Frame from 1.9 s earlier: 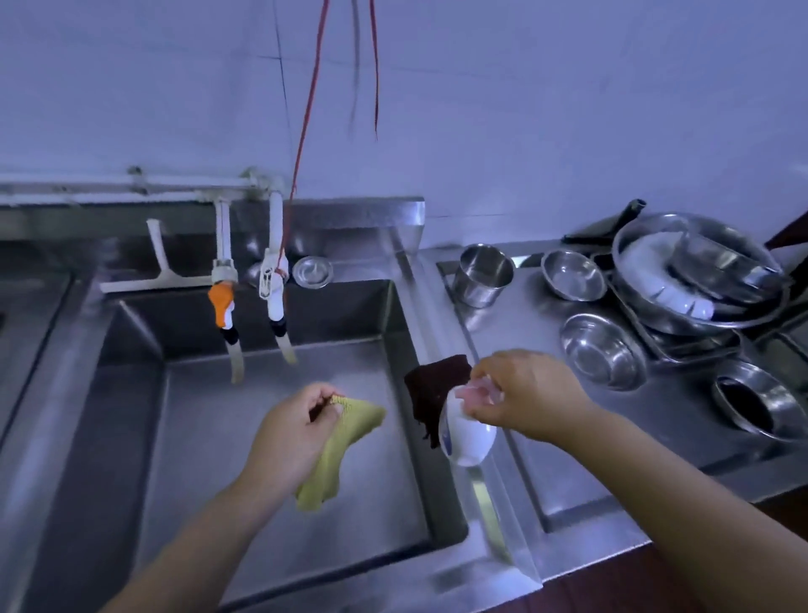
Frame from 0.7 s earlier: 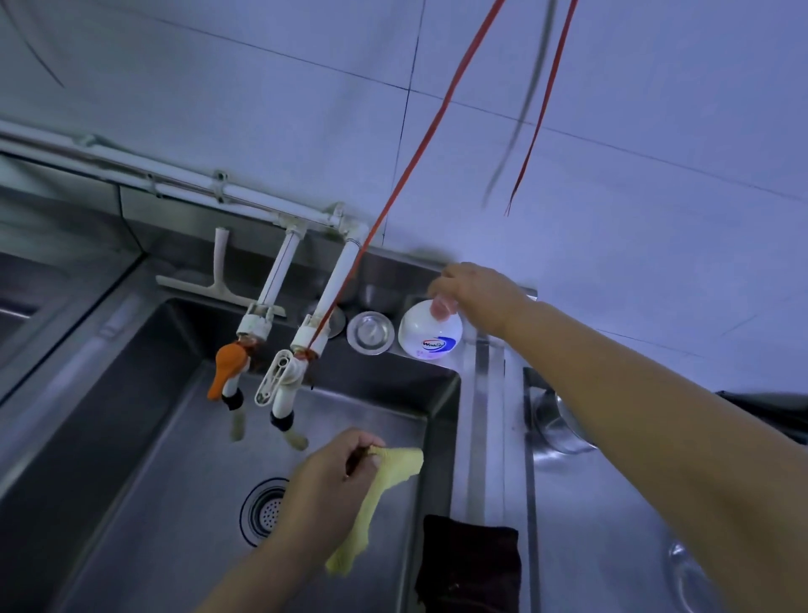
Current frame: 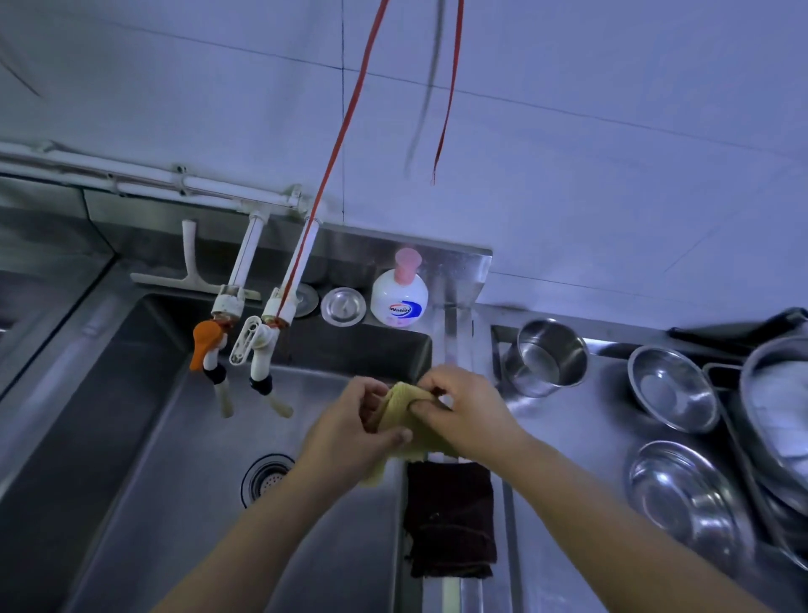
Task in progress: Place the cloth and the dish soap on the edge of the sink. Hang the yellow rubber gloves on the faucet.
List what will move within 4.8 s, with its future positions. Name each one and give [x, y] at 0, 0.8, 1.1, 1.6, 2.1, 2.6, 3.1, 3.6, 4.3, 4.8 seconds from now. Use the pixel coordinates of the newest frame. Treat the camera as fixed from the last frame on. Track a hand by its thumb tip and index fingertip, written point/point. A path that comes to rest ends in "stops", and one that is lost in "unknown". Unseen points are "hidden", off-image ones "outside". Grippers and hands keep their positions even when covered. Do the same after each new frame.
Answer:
yellow cloth: [407, 427] [448, 411] [447, 406] [449, 396] [453, 383] stops
dark brown cloth: [449, 518] [449, 518] [449, 518] [449, 518] [451, 518] [449, 487] [451, 466] stops
left hand: [407, 434]/[398, 402] [429, 397]/[423, 384] [426, 386]/[419, 379] [423, 407]/[422, 405] [427, 465]/[419, 449] [417, 445]/[417, 444] [357, 483]/[365, 471] outside unknown
right hand: [412, 406]/[420, 407] [481, 392]/[489, 383] [476, 390]/[478, 378] [484, 404]/[486, 395] [487, 457]/[488, 447] [485, 442]/[491, 438] [420, 492]/[415, 481] outside unknown

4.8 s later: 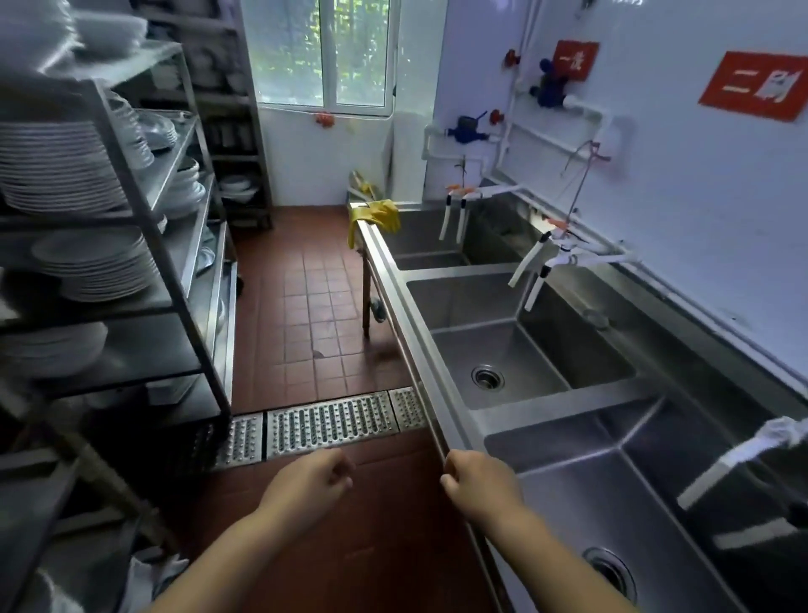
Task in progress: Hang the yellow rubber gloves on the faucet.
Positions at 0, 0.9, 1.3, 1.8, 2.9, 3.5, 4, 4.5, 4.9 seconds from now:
yellow rubber glove: [385, 212] [385, 212] [385, 212] [385, 212] [376, 215] [381, 209] [392, 265] [429, 358] [475, 456]
yellow rubber glove: [367, 219] [367, 219] [367, 219] [367, 219] [363, 215] [378, 222] [364, 276] [357, 370] [365, 488]
left hand: [351, 479]/[354, 472] [290, 255]/[293, 253] [312, 221]/[315, 222] [334, 191]/[337, 192] [381, 195]/[384, 198] [392, 192]/[391, 188] [405, 237]/[403, 239] [449, 334]/[447, 320] [505, 443]/[500, 429]
right hand: [441, 469]/[444, 466] [352, 256]/[354, 260] [356, 231]/[358, 235] [372, 204]/[373, 208] [373, 206]/[372, 200] [395, 206]/[390, 203] [375, 262]/[372, 259] [361, 370]/[361, 359] [371, 509]/[369, 498]

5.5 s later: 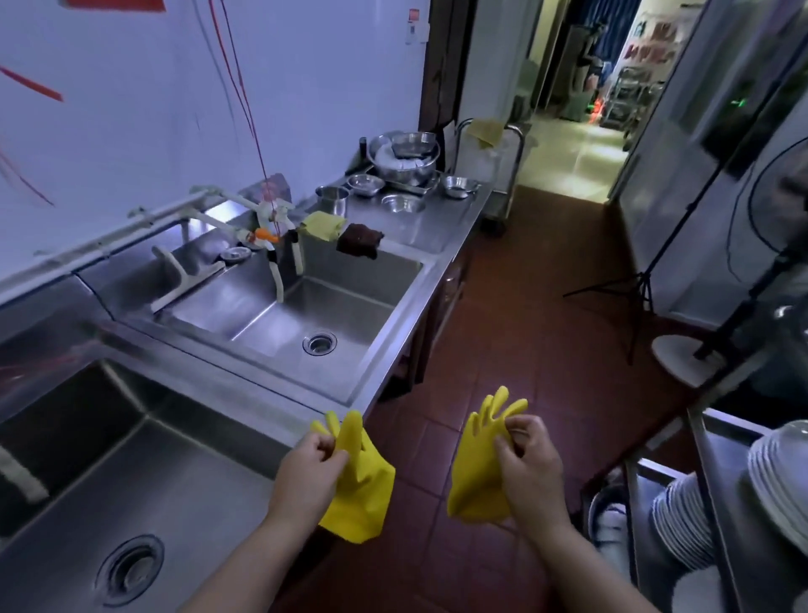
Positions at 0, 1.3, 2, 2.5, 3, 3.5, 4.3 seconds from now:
yellow rubber glove: [356, 480] [409, 226] [372, 214] [339, 212] [288, 170] [283, 167] [277, 193]
yellow rubber glove: [481, 461] [418, 199] [384, 174] [344, 171] [306, 126] [298, 131] [291, 161]
left hand: [343, 451]/[338, 457] [405, 222]/[393, 213] [364, 211]/[370, 198] [338, 209]/[320, 198] [261, 169]/[261, 165] [234, 138]/[239, 139] [246, 175]/[236, 165]
right hand: [493, 439]/[500, 431] [423, 219]/[426, 212] [374, 202]/[348, 172] [332, 193]/[336, 185] [301, 145]/[304, 142] [298, 154]/[305, 157] [291, 183]/[290, 179]

